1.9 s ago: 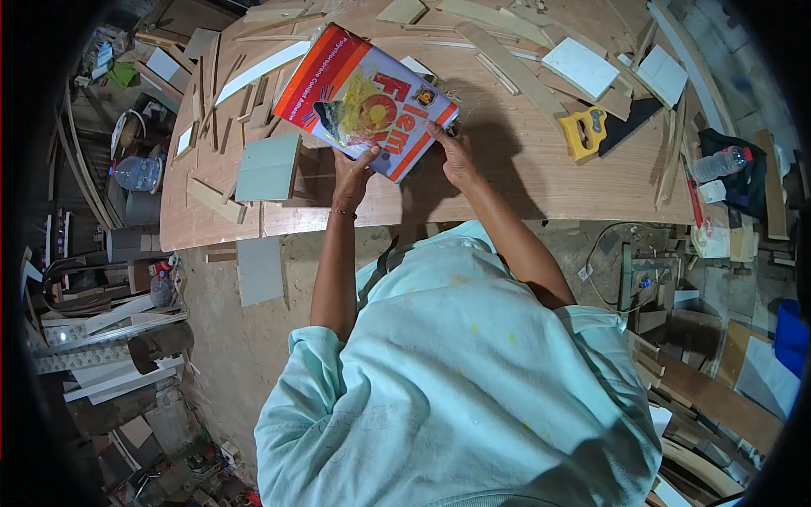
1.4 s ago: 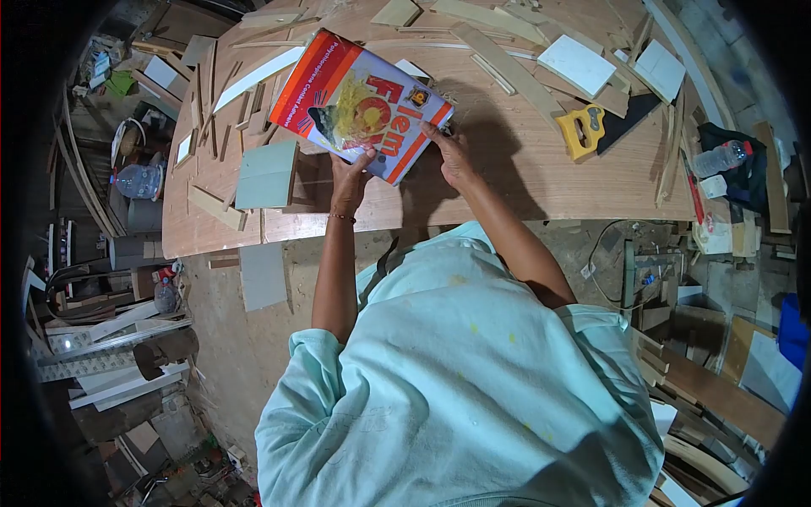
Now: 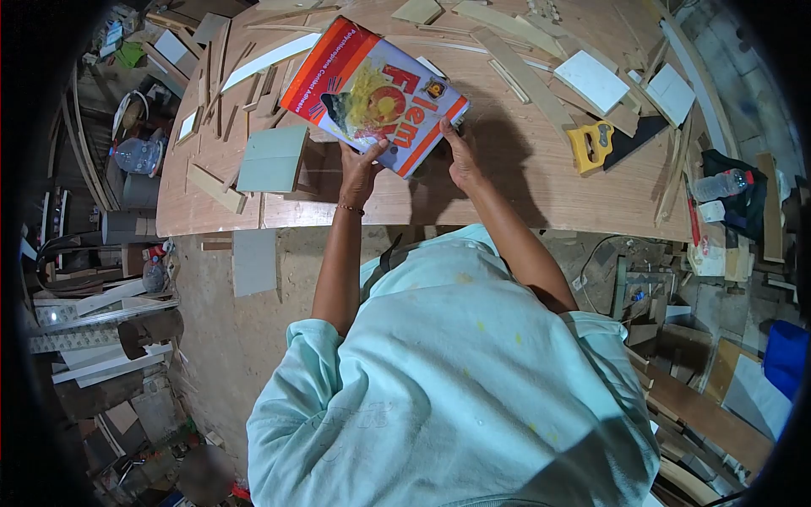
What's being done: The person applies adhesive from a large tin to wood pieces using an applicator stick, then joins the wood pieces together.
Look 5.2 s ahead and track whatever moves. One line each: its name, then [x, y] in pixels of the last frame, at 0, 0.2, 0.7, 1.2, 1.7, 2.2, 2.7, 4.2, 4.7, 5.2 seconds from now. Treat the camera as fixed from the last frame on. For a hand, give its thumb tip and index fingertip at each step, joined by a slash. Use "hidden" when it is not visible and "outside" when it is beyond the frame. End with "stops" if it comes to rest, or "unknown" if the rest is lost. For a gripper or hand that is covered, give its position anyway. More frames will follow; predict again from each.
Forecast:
large red and white adhesive tin: [373, 96] [374, 97] [376, 99] [375, 97] [375, 98] [374, 98] [368, 92] [344, 59] [351, 53] [325, 14]
left hand: [385, 143]/[360, 122] [384, 140]/[364, 124] [386, 145]/[352, 123] [386, 145]/[354, 121] [386, 145]/[358, 123] [384, 145]/[357, 123] [379, 140]/[354, 121] [305, 78]/[333, 74] [320, 80]/[330, 77] [314, 94]/[298, 59]
right hand: [441, 122]/[443, 112] [436, 122]/[442, 109] [435, 131]/[440, 118] [436, 130]/[438, 122] [435, 132]/[437, 120] [433, 131]/[437, 116] [432, 121]/[436, 105] [405, 130]/[400, 132] [395, 137]/[398, 136] [360, 136]/[354, 105]

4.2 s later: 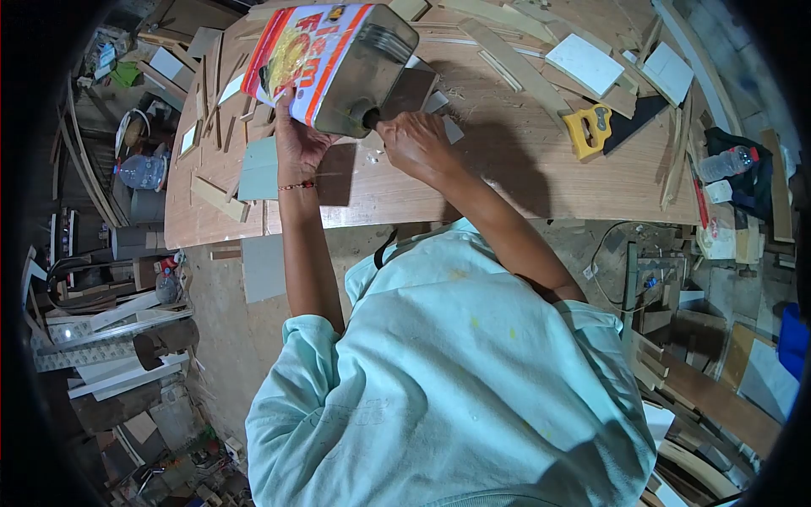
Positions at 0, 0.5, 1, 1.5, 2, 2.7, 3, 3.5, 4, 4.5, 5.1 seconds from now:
large red and white adhesive tin: [324, 66] [330, 59] [295, 26] [323, 19] [416, 52] [477, 61] [499, 72] [497, 76] stops
left hand: [286, 89]/[316, 81] [302, 89]/[313, 84] [288, 106]/[275, 72] [291, 81]/[317, 59] [381, 74]/[410, 74] [451, 66]/[459, 75] [469, 73]/[472, 82] [471, 81]/[462, 78] [453, 92]/[441, 86] [283, 168]/[274, 162] [264, 147]/[243, 148]
right hand: [390, 129]/[386, 132] [382, 137]/[386, 136] [343, 140]/[335, 110] [371, 135]/[383, 124] [429, 145]/[452, 139] [468, 152]/[484, 130] [477, 149]/[487, 137] [484, 152]/[480, 144] [458, 130]/[446, 118] [292, 149]/[289, 137] [286, 160]/[281, 120]

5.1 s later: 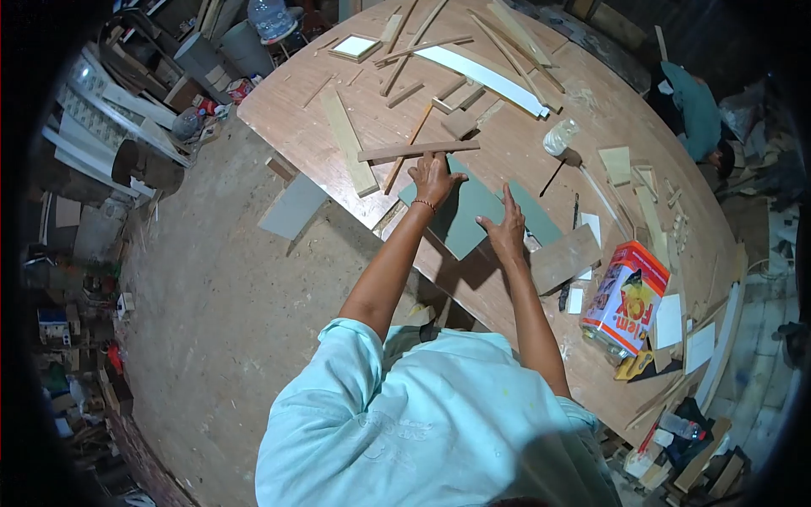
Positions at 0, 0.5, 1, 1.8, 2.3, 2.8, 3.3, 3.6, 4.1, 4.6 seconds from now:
green laminate piece with grey back: [474, 199] [474, 196] [473, 189] [497, 178] [460, 199] [441, 203] [460, 227] [464, 242] [467, 246] [474, 240]
left hand: [464, 180]/[442, 153] [450, 159]/[439, 160] [443, 141]/[438, 149] [411, 159]/[412, 157] [444, 196]/[427, 183] [441, 187]/[457, 188] [450, 190]/[475, 201] [460, 217]/[460, 229] [450, 219]/[453, 233] [476, 248]/[463, 252]
right hand: [480, 221]/[509, 187] [481, 220]/[512, 183] [499, 203]/[525, 182] [528, 192]/[552, 177] [510, 214]/[524, 192] [490, 184]/[491, 164] [483, 187]/[496, 150] [484, 202]/[494, 170] [481, 198]/[499, 177] [487, 188]/[500, 175]

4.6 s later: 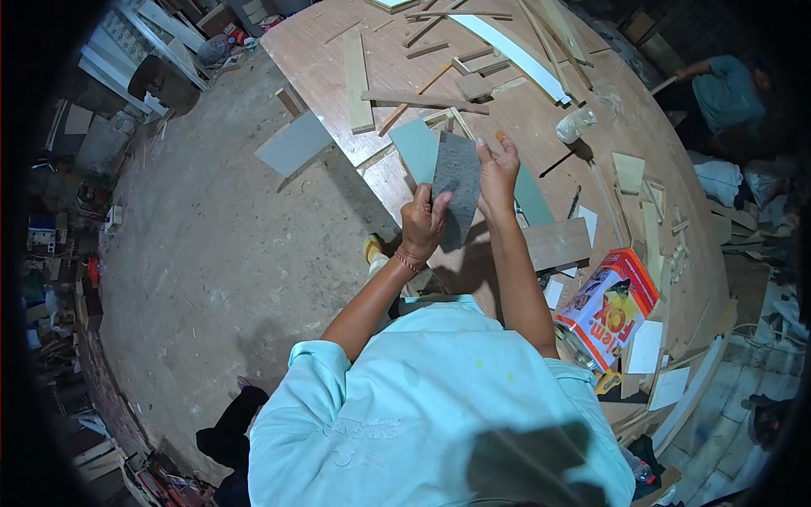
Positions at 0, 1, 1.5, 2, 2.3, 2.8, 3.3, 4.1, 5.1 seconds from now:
green laminate piece with grey back: [455, 190] [463, 146] [463, 149] [464, 151] [465, 151] [465, 152] [466, 152] [464, 149] [427, 137]
left hand: [451, 192]/[437, 196] [442, 119]/[440, 103] [442, 123]/[440, 110] [438, 123]/[450, 104] [439, 125]/[448, 107] [437, 124]/[451, 106] [437, 124]/[450, 106] [441, 121]/[444, 108] [436, 94]/[439, 91]
right hand: [480, 137]/[498, 132] [475, 142]/[502, 117] [482, 156]/[508, 129] [484, 158]/[507, 131] [486, 159]/[506, 135] [493, 167]/[513, 151] [490, 167]/[511, 156] [486, 172]/[513, 156] [492, 168]/[515, 138]

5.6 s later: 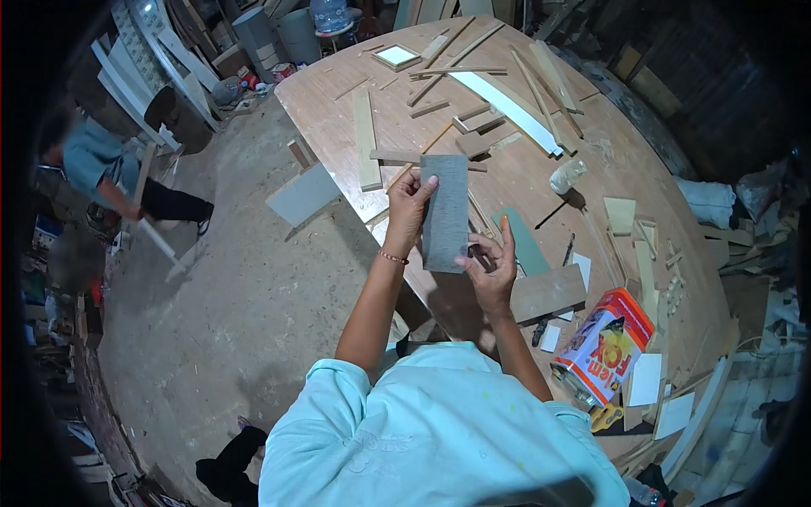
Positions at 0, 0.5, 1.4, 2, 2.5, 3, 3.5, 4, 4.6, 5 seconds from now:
green laminate piece with grey back: [445, 213] [440, 257] stops
left hand: [433, 177]/[434, 174] [439, 215]/[437, 213] [441, 216]/[438, 213] [439, 215]/[438, 210] [439, 214]/[436, 212] [435, 211]/[433, 207] [433, 209]/[430, 204] [439, 212]/[435, 211] [435, 212]/[434, 209] [437, 213]/[439, 214]
right hand: [462, 257]/[502, 218] [496, 233]/[480, 206] [491, 230]/[476, 203] [488, 224]/[474, 202] [489, 222]/[473, 200] [482, 243]/[463, 228] [490, 239]/[466, 218] [491, 226]/[472, 198] [490, 238]/[474, 214] [481, 244]/[502, 197]

